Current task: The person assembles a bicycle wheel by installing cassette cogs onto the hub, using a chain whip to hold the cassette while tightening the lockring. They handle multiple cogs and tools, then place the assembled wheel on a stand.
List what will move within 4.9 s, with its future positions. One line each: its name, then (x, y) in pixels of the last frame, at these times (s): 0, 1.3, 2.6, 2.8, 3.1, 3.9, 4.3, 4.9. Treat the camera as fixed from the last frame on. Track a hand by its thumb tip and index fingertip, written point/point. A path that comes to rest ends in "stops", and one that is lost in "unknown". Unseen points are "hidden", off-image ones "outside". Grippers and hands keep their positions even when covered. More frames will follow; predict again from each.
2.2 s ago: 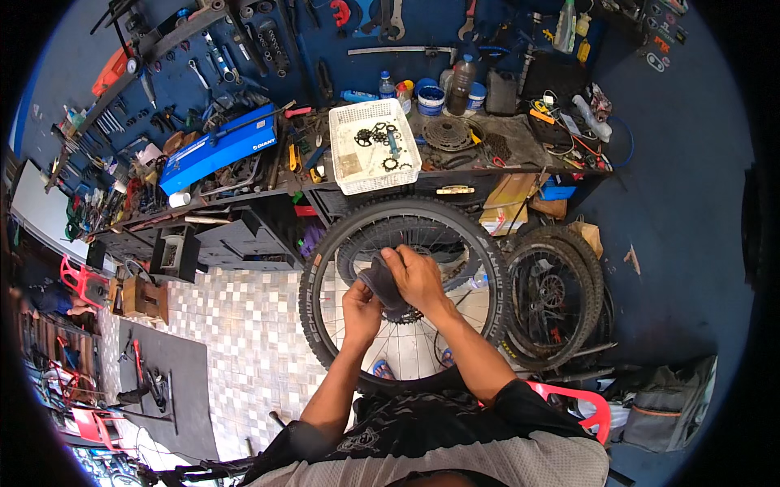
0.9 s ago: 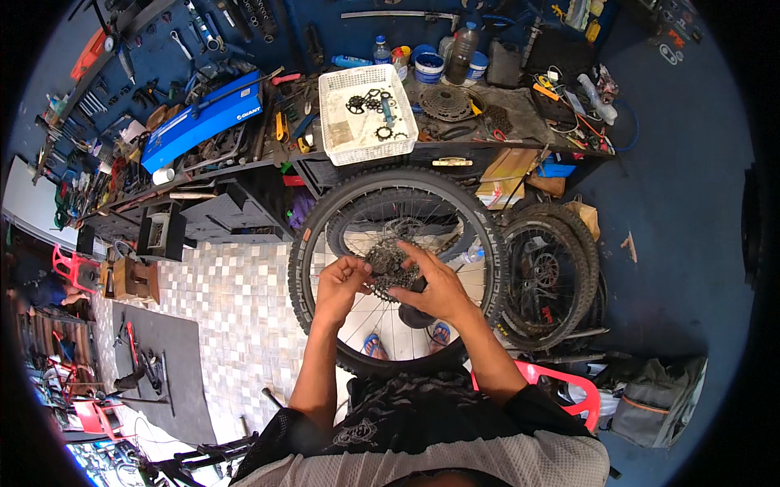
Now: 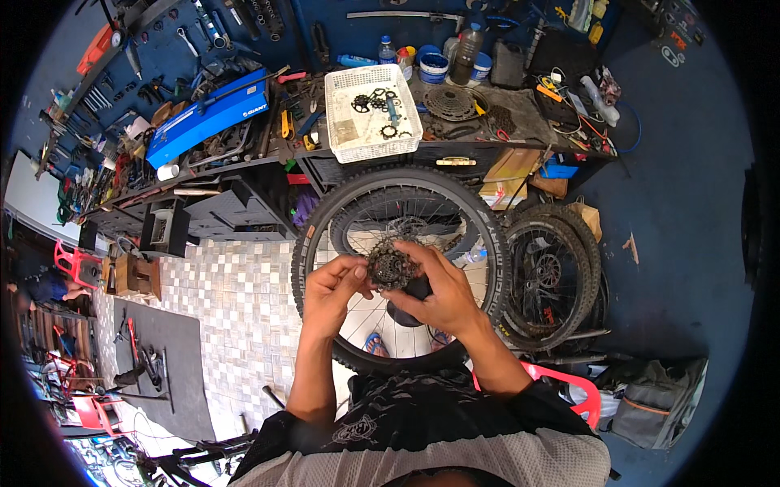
right hand: (388, 295)/(401, 241) (389, 295)/(394, 241) (385, 302)/(396, 246) (384, 302)/(396, 246) (386, 298)/(395, 246) (385, 291)/(393, 242) (397, 265)/(395, 267) (399, 265)/(397, 270)

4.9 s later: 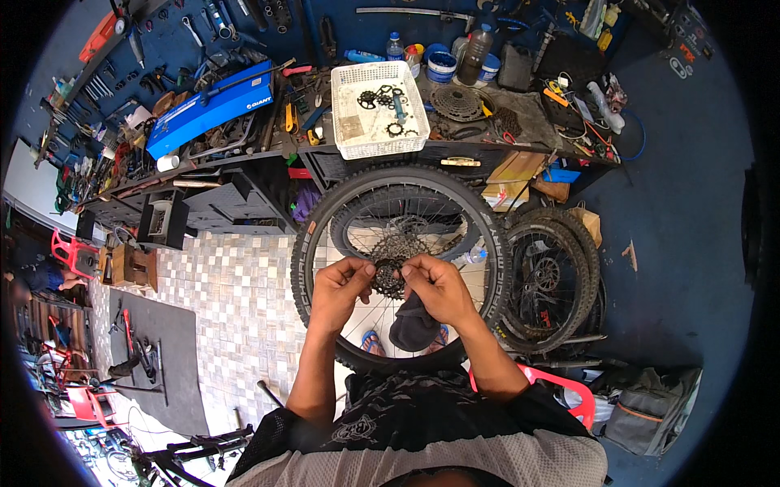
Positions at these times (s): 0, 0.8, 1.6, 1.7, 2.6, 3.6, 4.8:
dark grey cloth: (414, 324) (422, 302) (425, 299) (425, 300) (426, 298) (428, 306) (411, 293)
thin black cassette cog: (389, 272) (399, 265) (402, 270) (402, 270) (402, 270) (426, 273) (408, 268)
left hand: (372, 267)/(374, 270) (389, 273)/(388, 254) (393, 279)/(390, 265) (395, 280)/(391, 265) stops
right hand: (405, 271)/(401, 276) (412, 275)/(411, 253) (412, 278)/(409, 260) (412, 277)/(410, 259) (414, 277)/(409, 259) (422, 278)/(425, 266) (410, 269)/(412, 269)

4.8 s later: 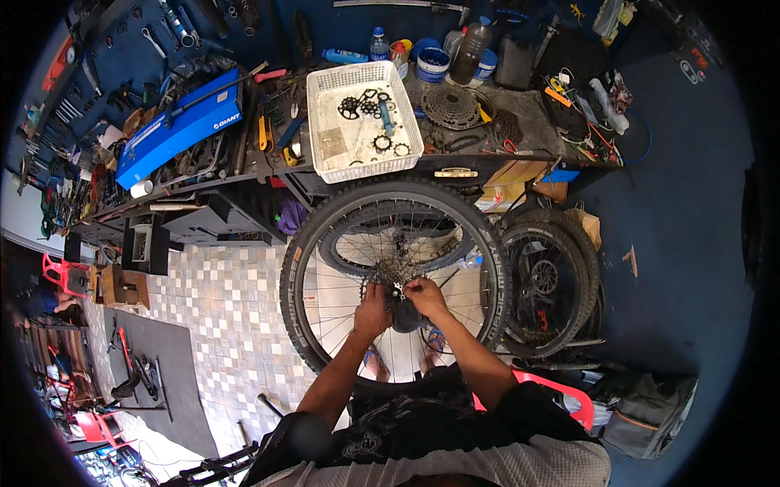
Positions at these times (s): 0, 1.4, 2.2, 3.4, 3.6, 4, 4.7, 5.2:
dark grey cloth: (407, 315) (430, 325) (449, 335) (443, 340) (442, 340) (438, 338) (409, 318) (409, 317)
thin black cassette cog: (402, 290) (425, 296) (443, 305) (434, 309) (434, 309) (429, 307) (395, 293) (394, 292)
thin spacer ring: (356, 163) hidden (385, 278) (396, 290) (396, 292) (396, 291) hidden hidden
left hand: (392, 309)/(384, 288) (353, 165)/(352, 163) (383, 277)/(383, 276) (394, 305)/(398, 284) (395, 305)/(398, 285) (392, 305)/(397, 281) (384, 298)/(383, 295) (385, 299)/(381, 295)
right hand: (404, 291)/(406, 290) (428, 296)/(427, 291) (456, 308)/(454, 302) (447, 310)/(447, 307) (446, 309)/(446, 306) (440, 308)/(440, 304) (405, 294)/(408, 289) (405, 292)/(409, 288)

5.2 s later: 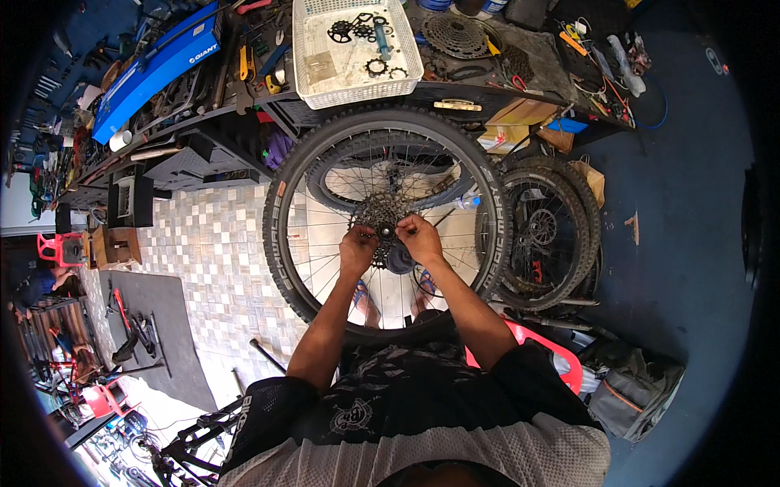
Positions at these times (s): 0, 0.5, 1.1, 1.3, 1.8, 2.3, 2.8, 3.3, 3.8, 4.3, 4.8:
dark grey cloth: (401, 258) (402, 258) (398, 251) (397, 248) (434, 204) (437, 240) (463, 228) (381, 212) (380, 243) (396, 220) (446, 228)
small black cog: (375, 67) (375, 67) (375, 67) (375, 67) (375, 67) (376, 69) (366, 78) (371, 118) (379, 171) (387, 236) (391, 239)
left hand: (376, 237)/(372, 233) (375, 238)/(369, 231) (371, 235)/(389, 239) (354, 236)/(411, 227) (407, 204)/(412, 177) (374, 76)/(372, 73) (370, 75)/(372, 76) (373, 209)/(387, 199) (368, 244)/(380, 235) (392, 249)/(391, 235) (380, 233)/(378, 238)
right hand: (397, 231)/(402, 226) (396, 229)/(401, 224) (400, 236)/(409, 220) (395, 247)/(410, 224) (443, 182)/(448, 186) (439, 226)/(444, 226) (474, 199)/(473, 195) (364, 230)/(404, 192) (360, 265)/(397, 218) (401, 213)/(406, 224) (470, 187)/(435, 180)

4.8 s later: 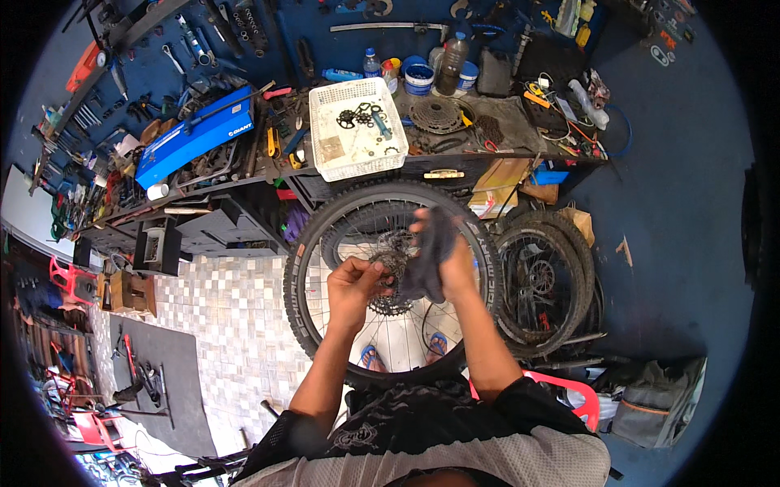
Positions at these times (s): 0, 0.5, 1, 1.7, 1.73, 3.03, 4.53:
dark grey cloth: (428, 257) (438, 269) (418, 291) (419, 297) (419, 297) (434, 293) (422, 299)
left hand: (378, 266)/(377, 270) (373, 273)/(371, 277) (369, 267)/(383, 267) (371, 273)/(383, 271) (371, 272)/(383, 270) (386, 298)/(382, 278) (377, 206)/(376, 192)
right hand: (440, 221)/(417, 223) (431, 252)/(429, 243) (408, 271)/(408, 273) (409, 278)/(411, 277) (409, 278)/(411, 276) (402, 294)/(396, 275) (413, 289)/(417, 270)

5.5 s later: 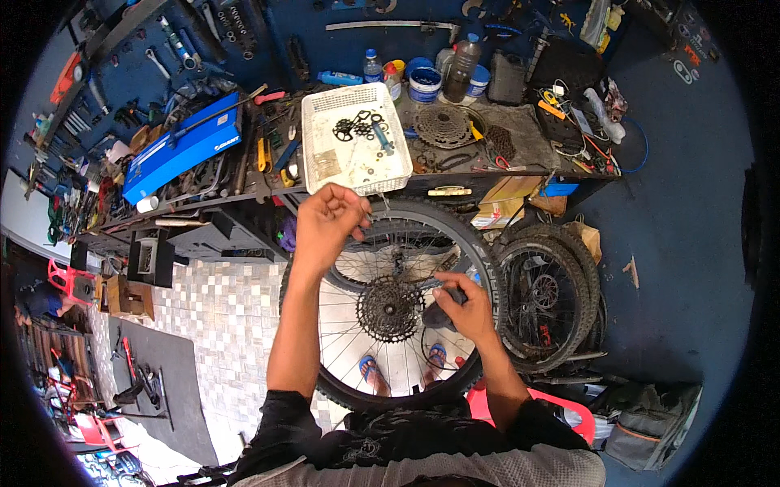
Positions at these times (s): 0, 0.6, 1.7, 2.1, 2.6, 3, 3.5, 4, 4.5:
dark grey cloth: (441, 309) (444, 334) (430, 342) (430, 334) (400, 359) (412, 349) (411, 341) (412, 328) (413, 323)
smallest black cog: (375, 208) (378, 353) (377, 366) (376, 357) (383, 330) (388, 327) (394, 324) (391, 314) (390, 313)
left hand: (362, 203)/(358, 201) (355, 349)/(352, 351) (364, 365)/(355, 373) (364, 362)/(355, 370) (371, 330)/(375, 321) (376, 331)/(375, 321) (384, 330)/(383, 321) (388, 328)/(383, 310) (389, 325)/(382, 311)
right hand: (435, 294)/(439, 276) (395, 362)/(393, 368) (396, 372)/(394, 378) (395, 368)/(394, 374) (387, 347)/(392, 330) (401, 336)/(400, 319) (402, 327)/(403, 313) (400, 322)/(402, 308) (400, 320)/(400, 308)

